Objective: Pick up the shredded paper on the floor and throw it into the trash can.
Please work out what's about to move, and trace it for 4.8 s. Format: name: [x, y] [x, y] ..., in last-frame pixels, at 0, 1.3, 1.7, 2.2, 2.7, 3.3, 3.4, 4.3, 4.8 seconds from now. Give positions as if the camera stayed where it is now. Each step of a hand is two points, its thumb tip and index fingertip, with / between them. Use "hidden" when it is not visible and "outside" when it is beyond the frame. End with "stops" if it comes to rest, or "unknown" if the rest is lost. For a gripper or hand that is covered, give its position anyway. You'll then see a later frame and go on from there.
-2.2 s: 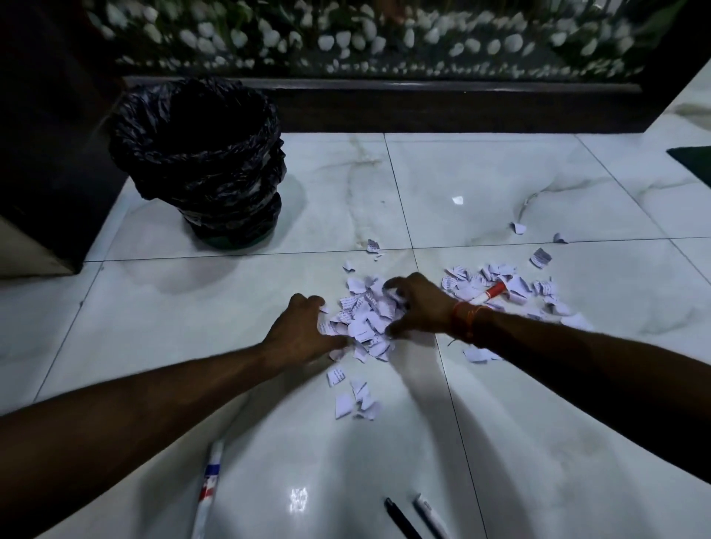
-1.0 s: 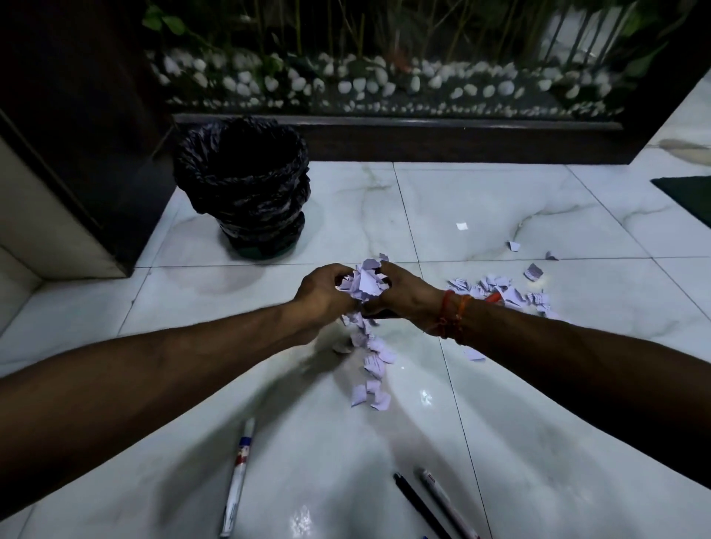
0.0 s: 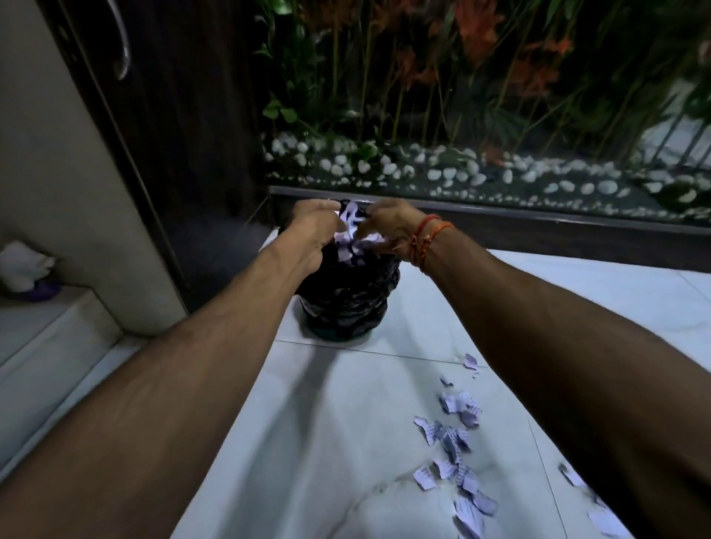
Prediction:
shredded white paper scraps: [351, 233] [484, 518] [480, 520] [490, 499] [499, 491] [501, 498] [501, 498] outside [472, 449]
white marker with red cap: [573, 477] [573, 477] [573, 477] [573, 477] [627, 445] [541, 448] [534, 469] outside outside
left hand: [340, 230]/[349, 217] outside/[467, 490] outside/[462, 493] [498, 521]/[481, 485] [492, 480]/[493, 456] [475, 491]/[480, 472] [478, 496]/[484, 479] outside/[438, 492] [438, 517]/[425, 456]
right hand: [358, 242]/[358, 229] outside/[517, 499] outside/[500, 507] [516, 528]/[512, 486] [600, 481]/[582, 460] [571, 462]/[557, 452] [560, 483]/[550, 471] outside [538, 515]/[518, 493]

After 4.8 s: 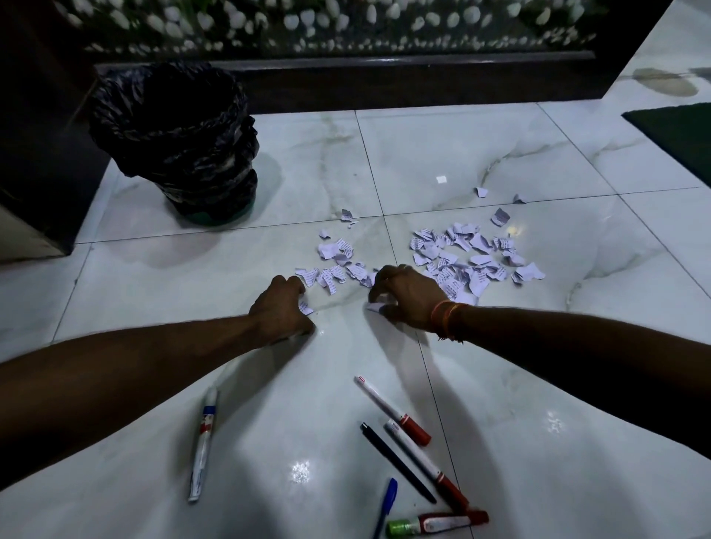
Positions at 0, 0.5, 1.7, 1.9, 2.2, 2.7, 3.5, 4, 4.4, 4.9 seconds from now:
shredded white paper scraps: [339, 278] [400, 275] [378, 282] [374, 287] [373, 286] [369, 277] [260, 108] [192, 117] [385, 261] [385, 261]
left hand: [312, 330]/[303, 293] [343, 305]/[331, 270] [368, 316]/[350, 252] [369, 324]/[365, 268] [358, 321]/[352, 261] [375, 287]/[370, 282] [227, 116]/[225, 111] [147, 100]/[150, 89] [147, 103]/[153, 77] [316, 211]/[322, 202]
right hand: [384, 307]/[372, 298] [457, 304]/[462, 265] [408, 322]/[412, 264] [396, 320]/[398, 264] [404, 324]/[402, 261] [365, 291]/[371, 279] [232, 146]/[229, 120] [161, 83]/[165, 72] [221, 113]/[207, 106] [365, 219]/[352, 209]

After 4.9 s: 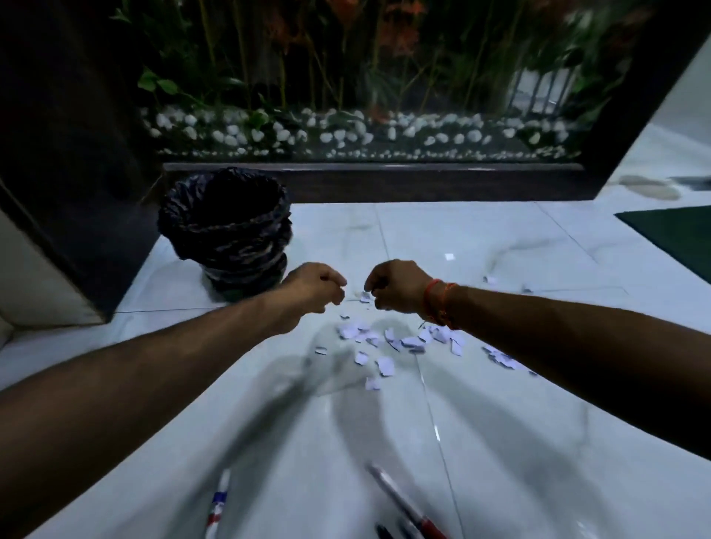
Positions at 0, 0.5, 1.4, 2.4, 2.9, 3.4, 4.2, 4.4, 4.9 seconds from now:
shredded white paper scraps: [400, 341] [452, 330] [433, 335] [435, 347] [433, 339] [414, 338] [387, 357] [392, 358] [399, 365]
left hand: [341, 298]/[347, 290] [420, 356]/[417, 338] [405, 346]/[389, 325] [425, 340]/[414, 309] [424, 341]/[413, 308] [390, 324]/[371, 306] [356, 380]/[350, 349] [360, 357]/[347, 321] [375, 376]/[378, 348]
right hand: [385, 306]/[372, 296] [474, 360]/[474, 334] [492, 332]/[495, 306] [509, 303]/[516, 281] [468, 311]/[450, 289] [441, 323]/[422, 306] [438, 352]/[414, 324] [465, 357]/[458, 321] [445, 364]/[432, 331]

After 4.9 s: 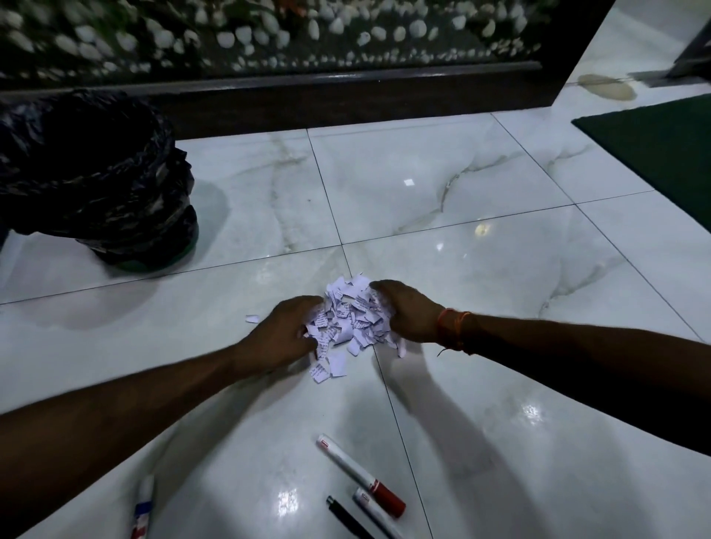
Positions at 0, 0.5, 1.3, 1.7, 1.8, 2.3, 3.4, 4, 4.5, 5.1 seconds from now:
shredded white paper scraps: [349, 320] [336, 322] [333, 321] [328, 304] [320, 292] [199, 204] [303, 314] [332, 307] [310, 325] [320, 343]
left hand: [316, 343]/[320, 309] [297, 357]/[298, 320] [326, 352]/[321, 305] [322, 317]/[321, 301] [315, 310]/[313, 290] [183, 230]/[184, 198] [125, 185]/[127, 161] [257, 344]/[252, 314] [273, 347]/[278, 324] [290, 367]/[304, 338]
right hand: [396, 317]/[380, 280] [378, 356]/[364, 297] [352, 349]/[340, 294] [324, 329]/[324, 302] [315, 322]/[316, 290] [199, 244]/[194, 195] [183, 187]/[173, 177] [368, 313]/[354, 286] [333, 304]/[311, 276] [359, 325]/[333, 306]

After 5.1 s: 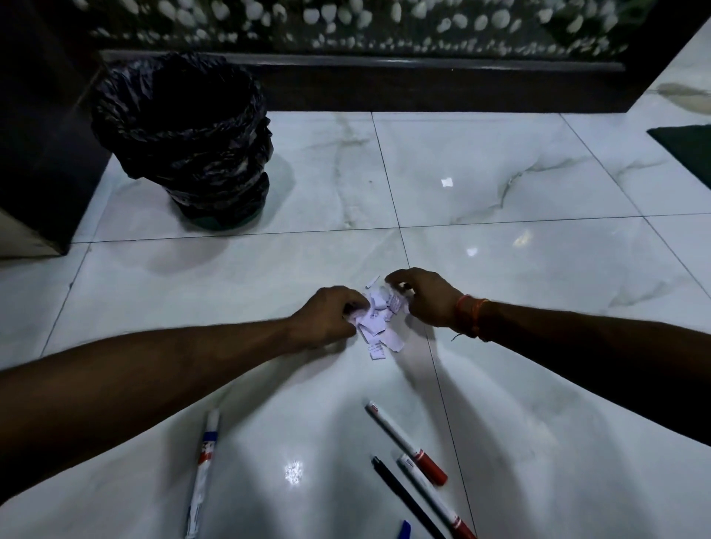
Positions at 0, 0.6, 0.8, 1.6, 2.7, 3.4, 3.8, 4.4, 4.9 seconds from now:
shredded white paper scraps: [378, 316] [371, 323] [373, 330] [370, 307] [194, 78] [208, 127] [208, 127] [357, 358] [346, 327]
left hand: [349, 333]/[361, 310] [338, 339]/[329, 298] [338, 340]/[340, 298] [366, 329]/[366, 310] [191, 109]/[189, 86] [167, 107]/[167, 73] [288, 237]/[297, 221] [320, 339]/[327, 318] [298, 332]/[307, 310]
right hand: [415, 304]/[390, 284] [392, 308]/[369, 285] [403, 314]/[376, 291] [368, 312]/[372, 298] [204, 108]/[191, 86] [239, 116]/[226, 106] [357, 248]/[345, 237] [356, 379]/[342, 341] [357, 320]/[347, 320]

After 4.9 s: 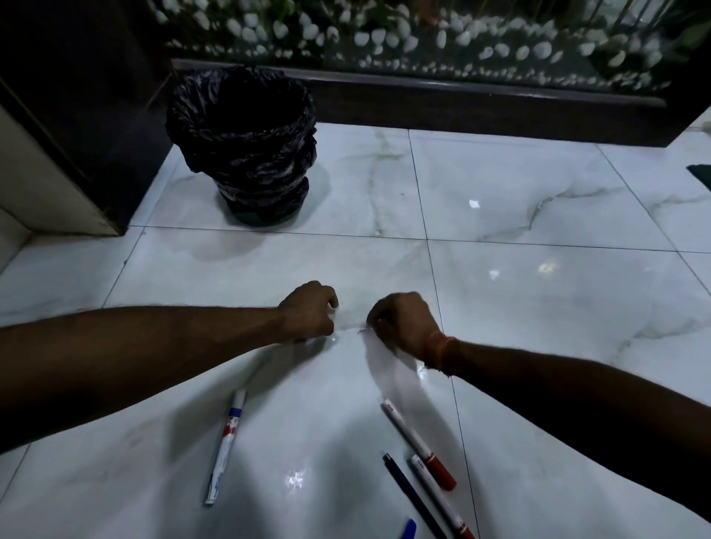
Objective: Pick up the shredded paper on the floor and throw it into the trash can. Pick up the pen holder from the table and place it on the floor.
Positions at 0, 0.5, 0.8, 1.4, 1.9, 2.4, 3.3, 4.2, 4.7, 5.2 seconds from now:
shredded white paper scraps: [368, 328] [322, 197] [278, 100] [247, 134] [247, 134] [247, 134] [247, 134] [247, 134] [247, 134] hidden
left hand: [323, 327]/[333, 308] [287, 320]/[294, 291] [289, 291]/[294, 263] [287, 288]/[290, 263] [309, 329]/[319, 305] [304, 318]/[315, 294] [269, 279]/[269, 263] outside unknown
right hand: [379, 321]/[370, 321] [314, 189]/[317, 187] [271, 90]/[270, 91] [309, 196]/[299, 190] [370, 348]/[362, 332] [363, 323]/[359, 325] [268, 113]/[260, 104] outside unknown

